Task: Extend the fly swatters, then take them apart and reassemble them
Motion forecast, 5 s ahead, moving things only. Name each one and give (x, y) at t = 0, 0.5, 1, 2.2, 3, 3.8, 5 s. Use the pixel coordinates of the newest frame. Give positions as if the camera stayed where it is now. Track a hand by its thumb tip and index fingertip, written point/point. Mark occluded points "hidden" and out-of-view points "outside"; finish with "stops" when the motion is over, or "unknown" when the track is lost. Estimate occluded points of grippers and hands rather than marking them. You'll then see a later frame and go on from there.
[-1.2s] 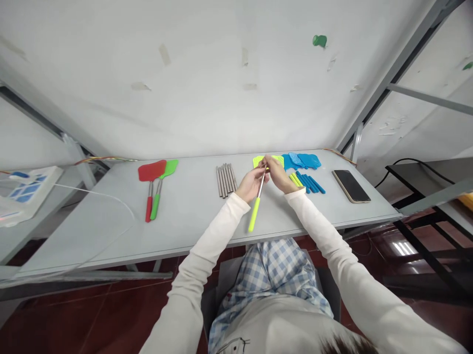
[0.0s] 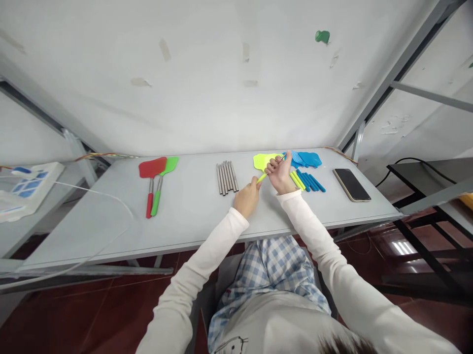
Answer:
yellow handle grip: (261, 179) (243, 177) (219, 175) (291, 180) stops
telescopic metal rod: (274, 165) (277, 164) hidden (237, 175) stops
green swatter head: (171, 163) (171, 163) (171, 163) (220, 153) (281, 147) (266, 154) (259, 161)
green handle grip: (155, 204) (155, 204) (155, 204) (201, 190) (259, 232) (246, 240) (273, 178)
telescopic metal rod: (160, 183) (160, 183) (160, 183) (209, 177) (267, 203) (244, 197) (290, 147)
left hand: (263, 185)/(261, 186) (244, 176)/(247, 182) (223, 177)/(214, 165) (205, 187)/(205, 179) (278, 172)/(279, 181) (242, 162)/(245, 169) (269, 188)/(267, 194)
right hand: (293, 148)/(281, 161) (286, 140)/(285, 148) unknown

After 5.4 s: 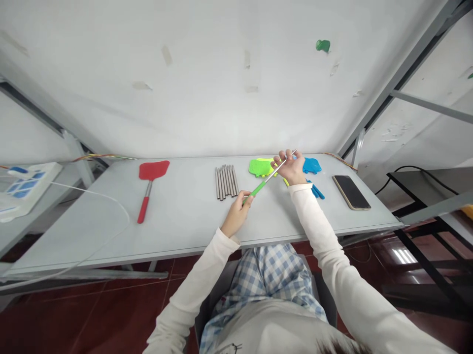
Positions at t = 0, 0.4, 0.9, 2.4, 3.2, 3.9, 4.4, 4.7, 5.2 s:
green handle grip: (257, 190) (255, 189) (254, 180) (267, 184) (227, 186) (282, 183) (284, 184) (286, 186) (288, 188)
telescopic metal rod: (279, 167) (282, 169) (270, 161) (278, 169) (238, 181) stops
red swatter head: (154, 170) (154, 170) (154, 170) (154, 170) (154, 170) (154, 170) (204, 152) (286, 158) (291, 145)
red handle grip: (143, 209) (143, 209) (143, 209) (143, 209) (143, 209) (143, 211) (201, 198) (242, 189) (248, 253)
telescopic metal rod: (149, 189) (149, 189) (149, 189) (149, 189) (149, 189) (149, 185) (192, 173) (257, 180) (267, 204)
left hand: (255, 196)/(253, 197) (252, 195)/(251, 197) (249, 188)/(250, 188) (275, 188)/(267, 195) (228, 188)/(228, 177) (174, 193)/(169, 185) (189, 184)/(187, 181) (253, 189)/(254, 187) (275, 192)/(279, 195)
right hand: (294, 144)/(290, 158) (304, 147)/(300, 158) (280, 148)/(276, 157) (294, 142)/(284, 162) (237, 168)/(241, 171) (284, 185)/(284, 179) (270, 183)/(268, 182) (280, 162)/(269, 165) (292, 146)/(286, 150)

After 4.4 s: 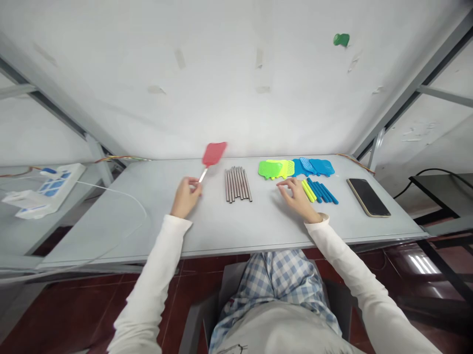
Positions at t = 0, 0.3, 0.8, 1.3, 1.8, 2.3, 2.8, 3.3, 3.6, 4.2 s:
red swatter head: (214, 153) (299, 161) (307, 148) (285, 147) (272, 143) (271, 141) (285, 132) (278, 162) (279, 168) (281, 168)
red handle grip: (212, 201) (253, 193) (260, 263) (267, 247) (261, 235) (244, 245) (273, 242) (260, 257) (255, 248) (276, 188)
telescopic metal rod: (202, 175) (269, 184) (281, 212) (278, 202) (268, 194) (257, 203) (280, 201) (263, 202) (260, 199) (319, 152)
left hand: (200, 186)/(198, 183) (263, 193)/(265, 190) (288, 199)/(291, 201) (283, 168)/(282, 175) (271, 165)/(270, 167) (264, 167)/(261, 171) (292, 158)/(282, 171) (260, 161)/(257, 171) (256, 168)/(258, 166) (283, 169)/(283, 171)
right hand: (281, 186)/(278, 185) (292, 165)/(280, 168) (306, 150)/(299, 153) (289, 138)/(287, 152) (277, 135)/(275, 144) (277, 133)/(271, 143) (299, 119)/(292, 132) (281, 156)/(283, 160) (285, 161)/(290, 161) (296, 154)/(292, 164)

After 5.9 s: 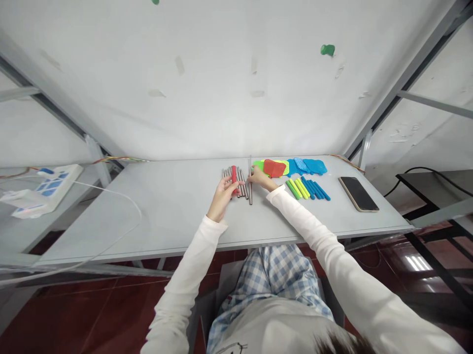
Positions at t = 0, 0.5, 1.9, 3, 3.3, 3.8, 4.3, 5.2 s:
red handle grip: (234, 180) (244, 180) (284, 185) stops
telescopic metal rod: hidden (252, 183) (262, 166) (274, 171) (270, 173) (261, 180) (253, 177) (246, 184)
left hand: (239, 182)/(236, 177) (248, 181)/(242, 175) (256, 186)/(258, 189) (266, 195)/(265, 196) (267, 188)/(266, 191) (260, 186)/(258, 182) (259, 189)/(257, 180) (231, 175)/(230, 170)

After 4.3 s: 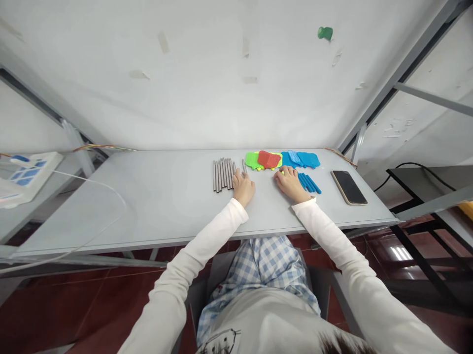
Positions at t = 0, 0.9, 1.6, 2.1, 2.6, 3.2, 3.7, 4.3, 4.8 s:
telescopic metal rod: (244, 169) (237, 176) (237, 176) (239, 179) (231, 181) (231, 174) (231, 174) (231, 179) (239, 176)
left hand: (251, 182)/(249, 172) (223, 167)/(221, 162) (230, 169)/(231, 163) (241, 182)/(244, 173) (231, 183)/(233, 177) (251, 182)/(252, 177) (253, 181)/(253, 177) (235, 181)/(231, 176) (244, 178)/(239, 177)
right hand: (277, 178)/(275, 177) (246, 182)/(243, 175) (252, 180)/(246, 173) (258, 175)/(253, 176) (257, 180)/(253, 181) (264, 173)/(263, 173) (262, 177)/(261, 175) (262, 179)/(261, 176) (281, 177)/(282, 175)

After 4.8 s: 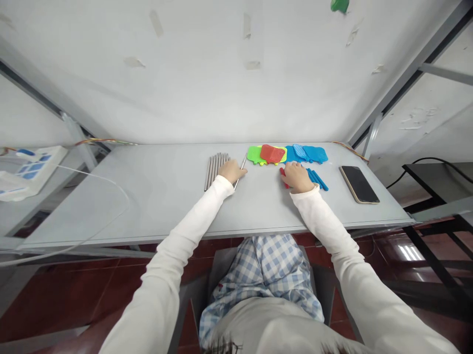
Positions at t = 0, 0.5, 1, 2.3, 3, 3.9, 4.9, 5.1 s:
red swatter head: (272, 153) (272, 153) (272, 153) (270, 153) (282, 150) (282, 153) stops
red handle grip: (284, 176) (267, 166) (271, 159) hidden (215, 156) (213, 155) (208, 164) hidden
telescopic metal rod: (241, 171) (244, 160) (247, 158) (248, 149) (249, 158) (249, 156) (249, 162) (250, 163)
left hand: (246, 172)/(240, 172) (234, 157)/(234, 158) (233, 156)/(233, 156) (246, 151)/(249, 149) (242, 161)/(244, 156) (240, 159)/(242, 155) (241, 163)/(243, 162) (243, 164)/(245, 168)
right hand: (285, 172)/(286, 170) (273, 167)/(270, 167) (272, 158)/(269, 157) (265, 159)/(274, 148) (283, 146)/(282, 145) (283, 150)/(283, 149) (282, 151)/(282, 149) (279, 153)/(281, 151)

